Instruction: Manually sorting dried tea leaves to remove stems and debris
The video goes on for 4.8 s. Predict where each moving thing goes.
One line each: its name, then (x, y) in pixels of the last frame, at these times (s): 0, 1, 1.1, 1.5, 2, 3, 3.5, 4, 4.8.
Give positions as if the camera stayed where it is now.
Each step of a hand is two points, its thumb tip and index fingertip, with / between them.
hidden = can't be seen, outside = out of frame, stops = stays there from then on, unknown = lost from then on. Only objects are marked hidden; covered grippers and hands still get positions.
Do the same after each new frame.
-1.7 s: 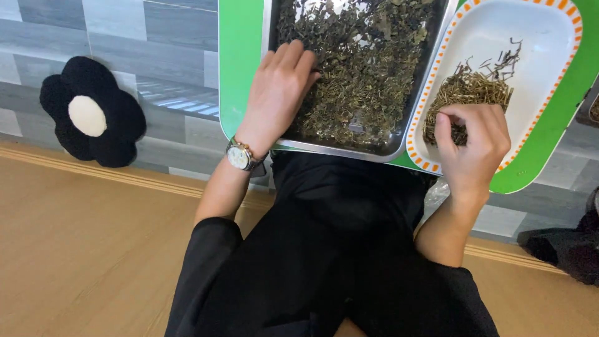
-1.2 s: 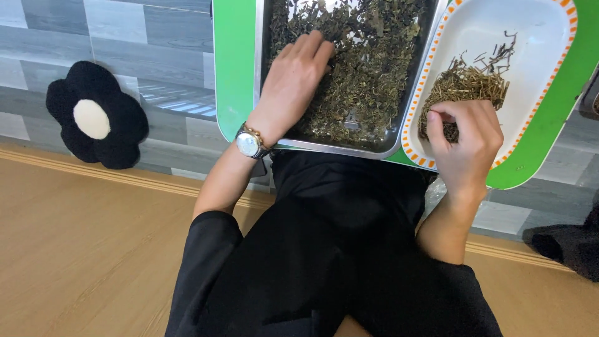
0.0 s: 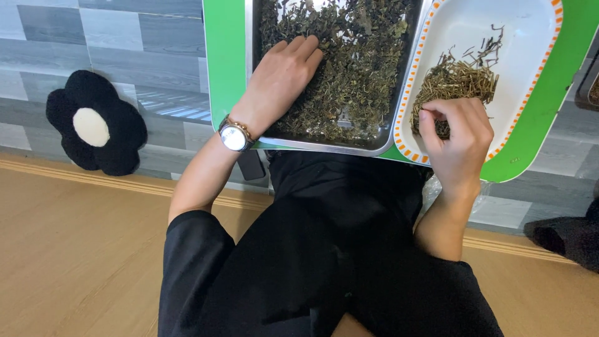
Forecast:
loose dried tea leaves: (337, 70) (352, 50) (351, 50) (349, 46) (340, 60) stops
left hand: (301, 65)/(310, 67) (310, 78)/(317, 65) (320, 84)/(324, 64) (322, 78)/(319, 74) (320, 56)/(307, 59) (308, 38)/(304, 23) (309, 29)/(305, 25) (322, 76)/(324, 81) (309, 72)/(298, 47)
right hand: (429, 106)/(427, 112) (453, 113)/(453, 117) (450, 113)/(450, 117) (439, 110)/(438, 109) (430, 103)/(427, 110) (430, 106)/(428, 112) (430, 107)/(429, 112) (390, 112)/(393, 113) (391, 113)/(393, 118)

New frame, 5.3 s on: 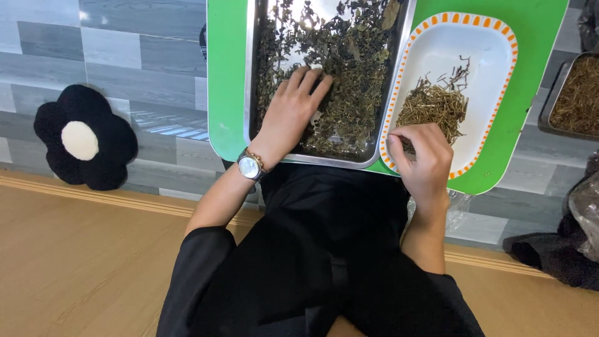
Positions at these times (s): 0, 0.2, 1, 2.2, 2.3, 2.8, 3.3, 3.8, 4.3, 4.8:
loose dried tea leaves: (332, 80) (334, 80) (326, 79) (328, 78) (328, 77) (324, 74) stops
left hand: (290, 105)/(328, 76) (291, 95)/(325, 76) (314, 87)/(344, 78) (298, 81)/(314, 77) (301, 81)/(315, 77) (332, 108)/(326, 114) (349, 109)/(345, 112) (325, 73)/(335, 69) stops
right hand: (394, 131)/(392, 137) (393, 130)/(392, 136) (390, 128)/(388, 136) (386, 125)/(384, 133) (385, 125)/(384, 132) (364, 129)/(367, 128) (369, 126)/(369, 131) (414, 123)/(415, 127) (422, 125)/(422, 125) (408, 125)/(410, 126)

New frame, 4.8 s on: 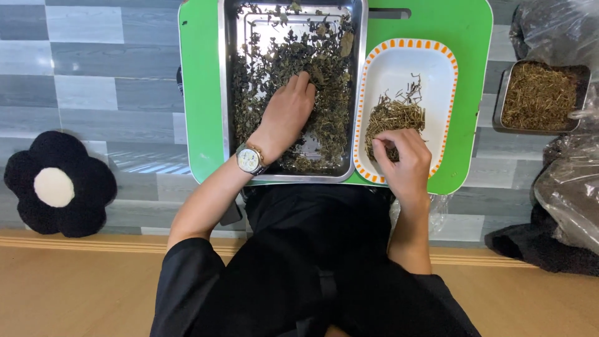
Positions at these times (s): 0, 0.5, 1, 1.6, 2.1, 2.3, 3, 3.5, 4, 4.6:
left hand: (295, 104)/(304, 96) (326, 126)/(333, 85) (308, 100)/(316, 91) (298, 86)/(311, 77) (330, 87)/(326, 81) (339, 100)/(337, 89) (344, 97)/(340, 89) (341, 88)/(342, 91) (378, 144)/(382, 147) (388, 150)/(388, 145)
right hand: (376, 138)/(377, 139) (372, 136)/(372, 139) (374, 137)/(374, 140) (376, 137)/(377, 140) (383, 138)/(383, 140) (384, 137)/(384, 138) (382, 137)/(382, 139) (382, 139)/(382, 140) (384, 141)/(384, 146) (385, 144)/(386, 152)

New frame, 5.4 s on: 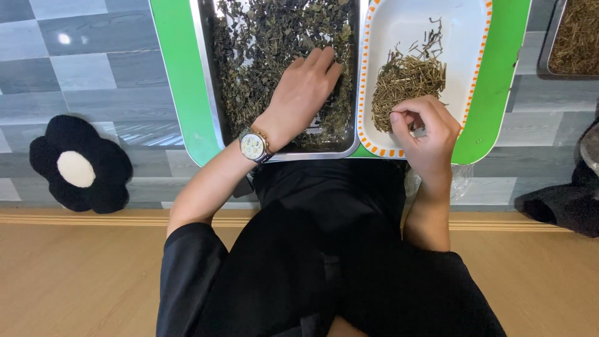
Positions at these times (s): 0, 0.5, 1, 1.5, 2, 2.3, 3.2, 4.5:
small bunch of tea stems: (399, 114) (391, 121) (387, 123) (395, 113) (393, 114) (394, 115) stops
left hand: (310, 79)/(328, 79) (349, 113)/(355, 114) (361, 117)/(362, 118) (327, 69)/(322, 65) (304, 72)/(324, 59) (310, 68)/(324, 68) (353, 92)/(350, 89) (340, 81)/(349, 77)
right hand: (398, 108)/(395, 111) (378, 116)/(384, 113) (382, 113)/(385, 120) (392, 109)/(392, 109) (392, 109)/(391, 111) (392, 109)/(390, 112) (395, 106)/(394, 112) (395, 106)/(394, 108)

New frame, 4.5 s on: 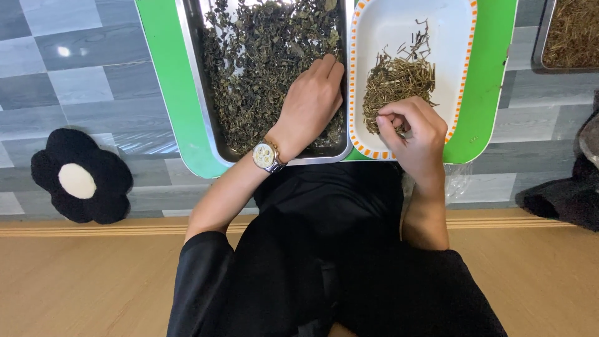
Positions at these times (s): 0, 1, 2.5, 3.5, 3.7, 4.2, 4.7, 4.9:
loose dried tea leaves: (273, 75) (268, 82) (272, 79) (271, 78) (273, 68) (273, 68) (273, 68) (286, 63)
small bunch of tea stems: (386, 117) (371, 127) (388, 115) (386, 116) (386, 121) (397, 123) (415, 129) (419, 127)
left hand: (328, 87)/(336, 84) (350, 126)/(350, 131) (322, 93)/(325, 85) (316, 89)/(323, 94) (349, 110)/(339, 113) (388, 127)/(377, 132) (371, 133)/(368, 117) (345, 138)/(348, 99)
right hand: (382, 111)/(382, 113) (365, 121)/(370, 121) (386, 113)/(383, 109) (384, 114)/(381, 112) (381, 115)/(379, 115) (391, 120)/(392, 120) (401, 126)/(403, 130) (411, 122)/(412, 132)

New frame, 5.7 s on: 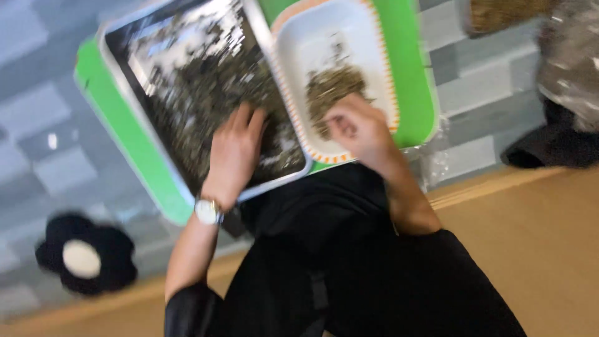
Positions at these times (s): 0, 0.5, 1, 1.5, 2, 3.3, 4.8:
loose dried tea leaves: (215, 105) (221, 126) (219, 121) (213, 123) (213, 118) (213, 118) (219, 128)
left hand: (262, 123)/(260, 120) (233, 110)/(234, 102) (249, 123)/(246, 128) (249, 124)/(248, 129) (298, 128)/(297, 131) (322, 126)/(320, 131) (239, 146)/(210, 115)
right hand: (329, 123)/(326, 120) (325, 119)/(320, 124) (322, 117)/(320, 122) (322, 119)/(319, 122) (316, 126)/(319, 119) (334, 111)/(329, 111) (331, 116)/(333, 121)

